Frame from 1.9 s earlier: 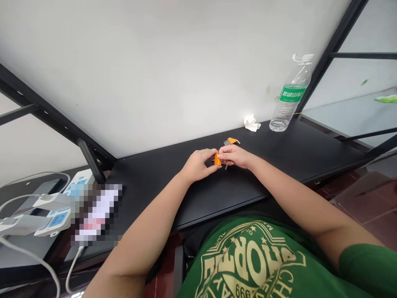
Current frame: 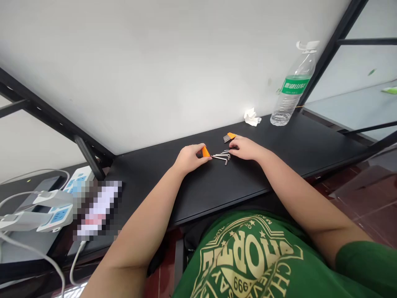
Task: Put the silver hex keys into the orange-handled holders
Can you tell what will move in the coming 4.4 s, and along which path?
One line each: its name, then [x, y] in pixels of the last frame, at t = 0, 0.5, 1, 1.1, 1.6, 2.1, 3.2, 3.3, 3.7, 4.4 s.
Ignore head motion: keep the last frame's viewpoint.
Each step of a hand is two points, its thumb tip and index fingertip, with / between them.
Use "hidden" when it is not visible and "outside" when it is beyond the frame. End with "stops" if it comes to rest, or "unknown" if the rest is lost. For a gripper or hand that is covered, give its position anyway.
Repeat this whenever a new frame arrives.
right hand: [230, 150]/[232, 151] [223, 158]/[222, 157] [230, 149]/[228, 153] [232, 148]/[228, 151] [237, 148]/[230, 151] [234, 150]/[227, 150] [224, 153]/[223, 156] [225, 152]/[223, 156] [224, 152]/[221, 156] [217, 158]/[212, 161]

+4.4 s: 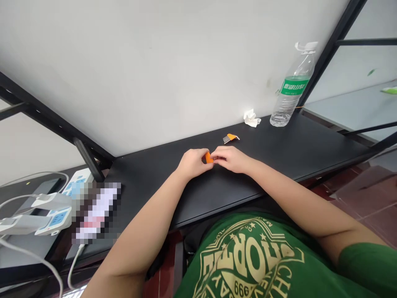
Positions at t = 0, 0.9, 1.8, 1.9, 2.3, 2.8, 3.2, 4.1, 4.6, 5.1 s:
medium silver hex key: hidden hidden hidden hidden hidden hidden hidden [221, 154] [214, 155] [215, 159]
left hand: [212, 163]/[206, 162] [210, 162]/[206, 159] [212, 163]/[209, 161] [214, 161]/[210, 159] [215, 163]/[210, 156] [211, 163]/[213, 154] [215, 165]/[217, 159] [207, 161]/[210, 153] stops
right hand: [216, 160]/[212, 162] [224, 154]/[224, 156] [216, 159]/[212, 160] [214, 158]/[213, 158] [211, 159]/[218, 161] [210, 162]/[217, 164] [215, 160]/[224, 162] [228, 154]/[229, 158] [222, 155]/[222, 159] [221, 151]/[220, 153]

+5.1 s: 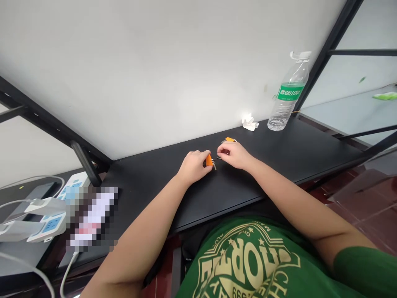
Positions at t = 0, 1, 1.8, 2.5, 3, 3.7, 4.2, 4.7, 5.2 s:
medium silver hex key: [220, 158] [215, 159] [213, 161] [210, 160] [210, 161] hidden hidden hidden hidden
right hand: [220, 155]/[218, 157] [219, 158]/[218, 162] [215, 160]/[212, 162] [228, 156]/[227, 159] [230, 160]/[231, 162] [222, 157]/[219, 161] stops

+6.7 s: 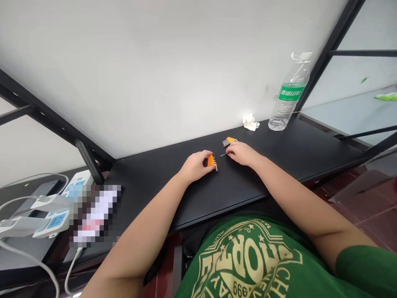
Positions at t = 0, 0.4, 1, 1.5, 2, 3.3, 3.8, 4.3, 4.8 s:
small silver hex key: hidden [226, 155] [217, 155] [214, 156] [216, 155] [217, 154] [216, 155] [214, 157] hidden
right hand: [229, 153]/[227, 156] [233, 156]/[233, 160] [226, 158]/[221, 159] [222, 159]/[214, 162] [222, 160]/[213, 157] [219, 153]/[220, 153] [217, 151]/[222, 155] [230, 163]/[230, 162] [225, 161]/[223, 161]

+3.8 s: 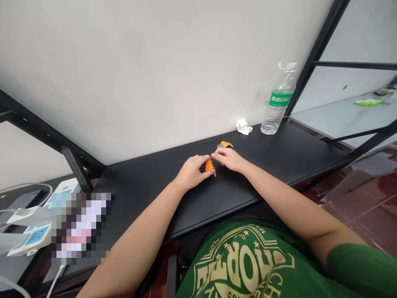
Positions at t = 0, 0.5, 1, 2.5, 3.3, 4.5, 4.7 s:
orange hex key holder: [209, 166] [207, 165] [207, 166] [208, 167] [212, 167] [191, 156] [191, 156]
orange hex key holder: [225, 144] [225, 144] [225, 144] [225, 144] [225, 144] [206, 167] [207, 165]
bunch of silver hex keys: [220, 147] [220, 147] [220, 147] [220, 147] hidden [210, 166] [210, 165]
left hand: [212, 172]/[213, 160] [209, 173]/[209, 159] [210, 173]/[209, 161] [210, 173]/[210, 161] [214, 174]/[215, 161] [208, 172]/[206, 168] [208, 171]/[207, 165]
right hand: [212, 157]/[217, 160] [225, 168]/[226, 167] [220, 165]/[218, 166] [221, 163]/[220, 166] [211, 160]/[217, 159] [213, 169]/[211, 168] [212, 167]/[213, 168]

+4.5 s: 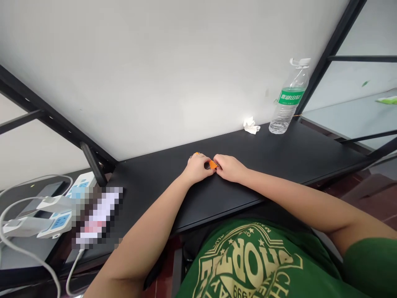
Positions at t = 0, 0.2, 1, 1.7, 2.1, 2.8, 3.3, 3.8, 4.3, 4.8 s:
orange hex key holder: [212, 165] [213, 163] [210, 161] [207, 161] [208, 162] [208, 160] stops
bunch of silver hex keys: [216, 165] [216, 163] [218, 158] [229, 158] [227, 158] [219, 163] [222, 162] stops
thin silver hex key: hidden hidden hidden [213, 156] [214, 157] [213, 155] [213, 154] [212, 153] [214, 155] [226, 156]
left hand: [214, 170]/[212, 166] [214, 169]/[213, 163] [213, 168]/[213, 163] [209, 166]/[209, 157] [210, 167]/[211, 158] [210, 166]/[210, 156] stops
right hand: [219, 167]/[217, 166] [218, 165]/[219, 166] [227, 158]/[228, 163] [238, 159]/[239, 158] [234, 159]/[233, 157] [223, 163]/[225, 165] [231, 153]/[226, 157] [224, 165]/[218, 166] [227, 160]/[223, 160] [232, 154]/[229, 157]

